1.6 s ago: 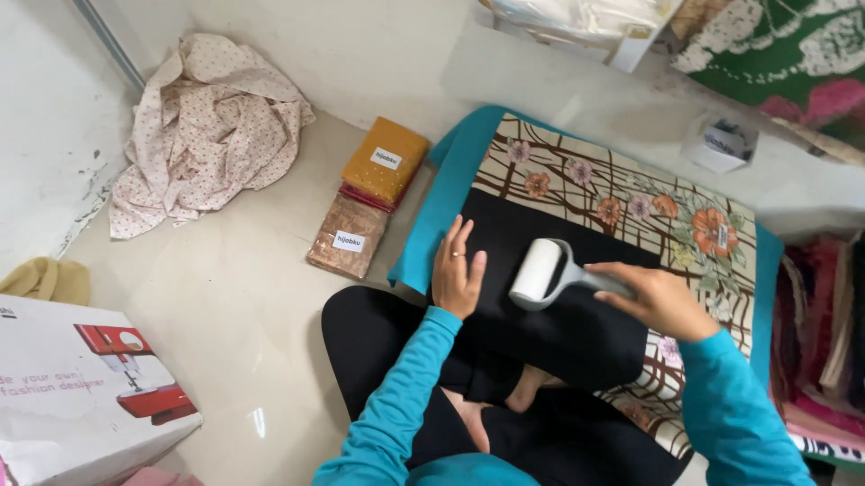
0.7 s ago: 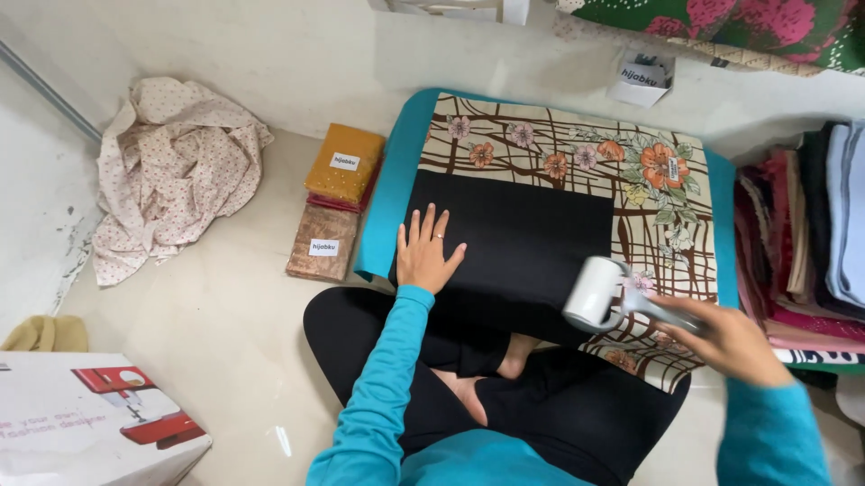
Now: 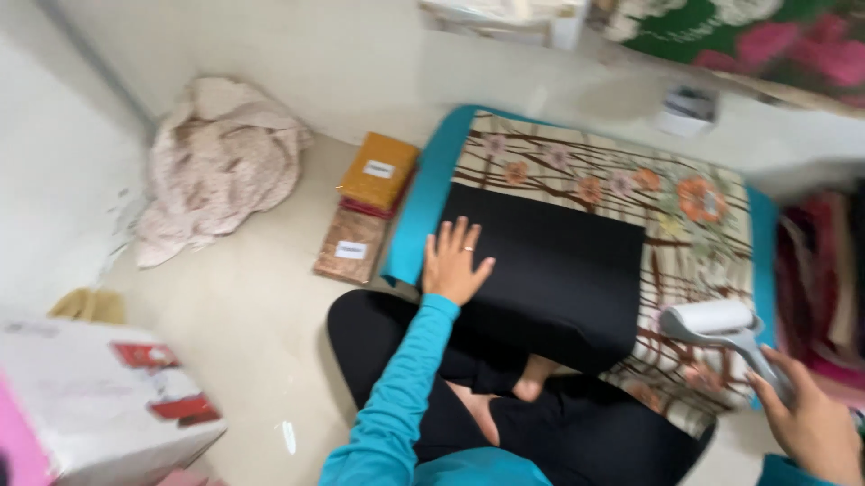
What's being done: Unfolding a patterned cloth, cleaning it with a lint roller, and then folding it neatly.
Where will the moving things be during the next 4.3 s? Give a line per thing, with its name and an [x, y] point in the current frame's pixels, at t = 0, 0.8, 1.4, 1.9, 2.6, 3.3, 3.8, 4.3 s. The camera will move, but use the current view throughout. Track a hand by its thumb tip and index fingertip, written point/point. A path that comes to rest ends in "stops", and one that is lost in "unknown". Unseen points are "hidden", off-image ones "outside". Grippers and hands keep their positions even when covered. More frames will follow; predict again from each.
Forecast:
white lint roller with gray handle: [716, 327] [698, 204] [694, 169] [621, 195] [613, 173] [610, 152] [630, 159] [721, 271]
right hand: [754, 383]/[776, 355] [705, 240]/[722, 215] [693, 196]/[713, 183] [636, 226]/[641, 207] [618, 203]/[629, 184] [618, 182]/[626, 161] [641, 192]/[650, 177] [727, 312]/[743, 287]

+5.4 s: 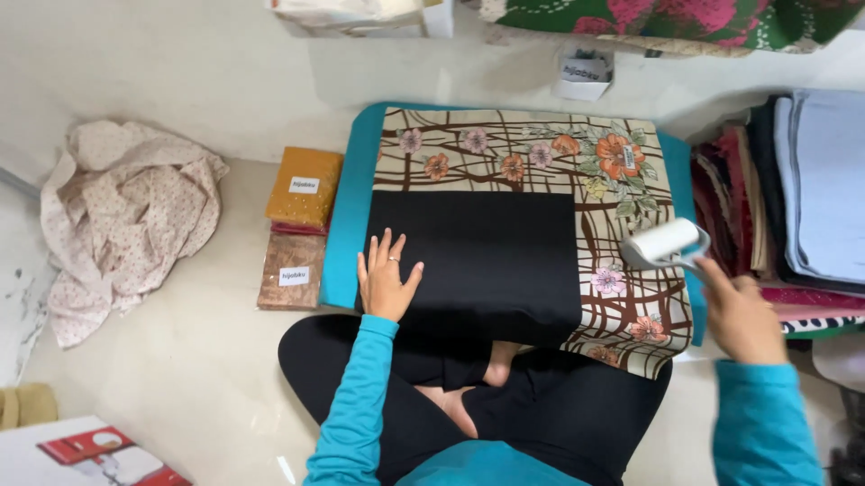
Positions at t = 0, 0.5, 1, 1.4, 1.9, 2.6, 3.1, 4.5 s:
white lint roller with gray handle: [670, 246] [500, 249] [389, 258] [529, 256] [663, 275] [610, 148] [624, 138] outside
left hand: [417, 267]/[398, 237] [377, 314]/[356, 305] [371, 316]/[356, 307] [473, 259]/[458, 228] [485, 265]/[469, 228] [485, 266]/[470, 231] [486, 266]/[470, 231] [387, 233]/[364, 206]
right hand: [704, 286]/[697, 256] [554, 254]/[529, 238] [437, 256]/[413, 248] [587, 270]/[558, 252] [716, 320]/[699, 284] [622, 177]/[620, 163] [629, 167]/[634, 153] outside

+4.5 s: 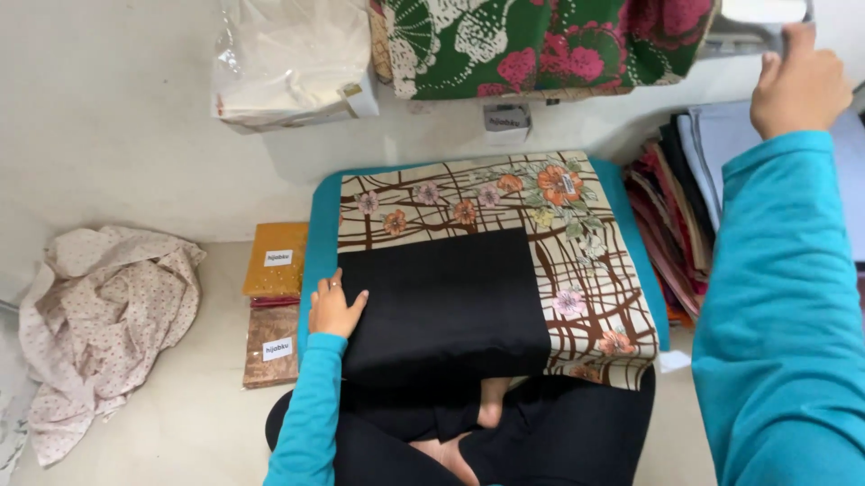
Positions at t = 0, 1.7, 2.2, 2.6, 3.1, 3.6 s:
white lint roller with gray handle: [764, 23] [756, 129] hidden hidden hidden hidden
black and cream floral patterned cloth: [484, 270] [584, 334] [500, 259] [483, 247] [484, 255] [466, 270]
left hand: [362, 293]/[336, 270] [397, 411]/[383, 404] [282, 135]/[268, 120] [321, 164]/[322, 151] [353, 172]/[340, 153] [347, 322]/[338, 301]
right hand: [778, 55]/[796, 27] [743, 295]/[726, 254] unknown

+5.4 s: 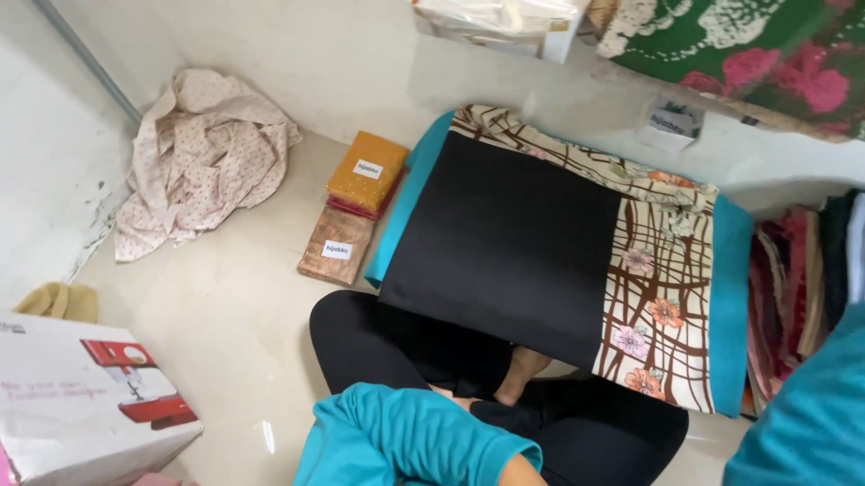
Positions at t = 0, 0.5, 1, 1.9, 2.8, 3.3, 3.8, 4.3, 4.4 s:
white lint roller with gray handle: hidden [468, 225] [543, 270] [418, 238] [423, 244] [582, 314] [631, 324] [603, 259] [632, 276]

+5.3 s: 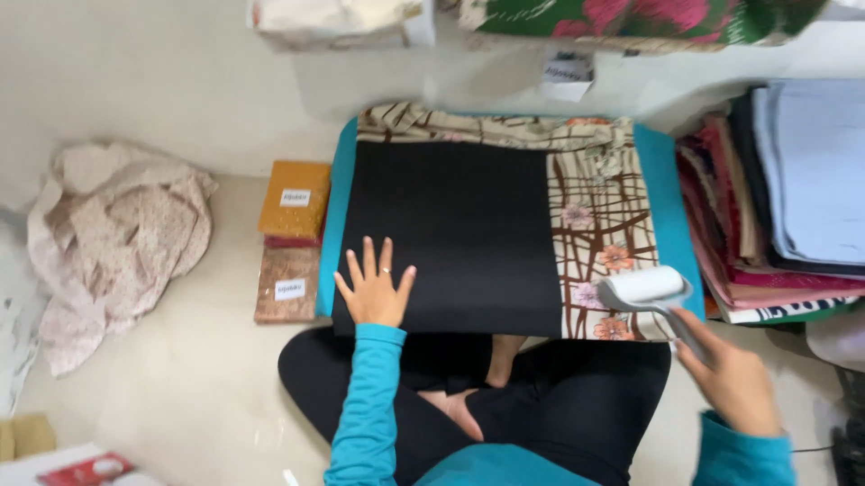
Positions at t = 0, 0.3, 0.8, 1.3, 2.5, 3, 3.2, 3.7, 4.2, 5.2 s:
white lint roller with gray handle: [647, 292] [560, 262] [510, 286] [598, 299] [620, 305] [409, 231] [372, 190] [377, 183] [479, 298] [505, 271]
left hand: [414, 272]/[387, 241] [398, 276]/[371, 247] [393, 279]/[367, 249] [388, 277]/[365, 254] [433, 276]/[406, 245] [388, 270]/[366, 246] [393, 271]/[366, 245] stops
right hand: [675, 344]/[678, 304] [613, 312]/[603, 269] [573, 302]/[548, 278] [672, 319]/[648, 292] [686, 338]/[662, 301] [453, 251]/[438, 224] [400, 214]/[391, 189] [402, 205]/[397, 183] [516, 340]/[506, 300] [536, 319]/[530, 277]

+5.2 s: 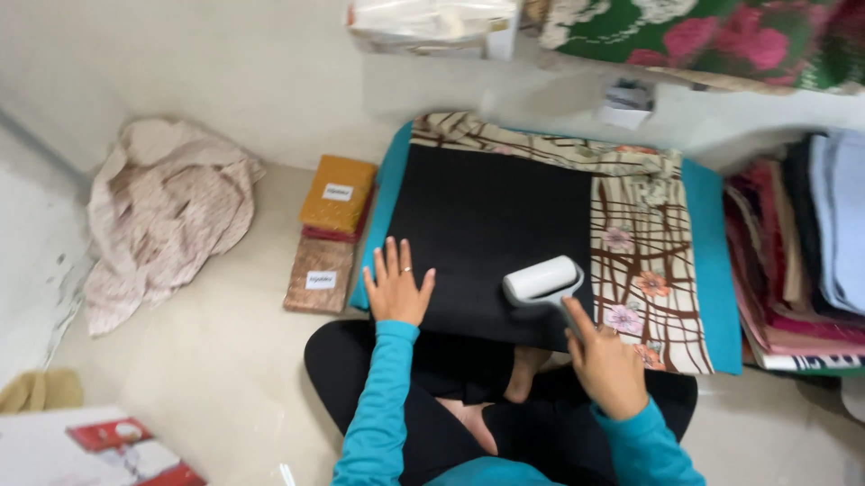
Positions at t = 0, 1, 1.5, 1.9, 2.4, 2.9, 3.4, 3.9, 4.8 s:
white lint roller with gray handle: [546, 285] [662, 314] [665, 222] [670, 203] [702, 329] [495, 276] [424, 290] [626, 313] [667, 196]
left hand: [430, 272]/[400, 241] [431, 273]/[403, 242] [429, 273]/[401, 242] [426, 274]/[398, 243] [392, 307]/[373, 281] [376, 320]/[364, 306] [369, 322]/[356, 310] [498, 276]/[488, 247] [549, 286]/[538, 246]
right hand: [573, 336]/[571, 294] [675, 370]/[681, 337] [680, 263]/[690, 231] [685, 242]/[693, 206] [771, 383]/[748, 341] [553, 280]/[524, 262] [477, 290]/[448, 277] [688, 350]/[662, 313] [669, 237]/[675, 213]

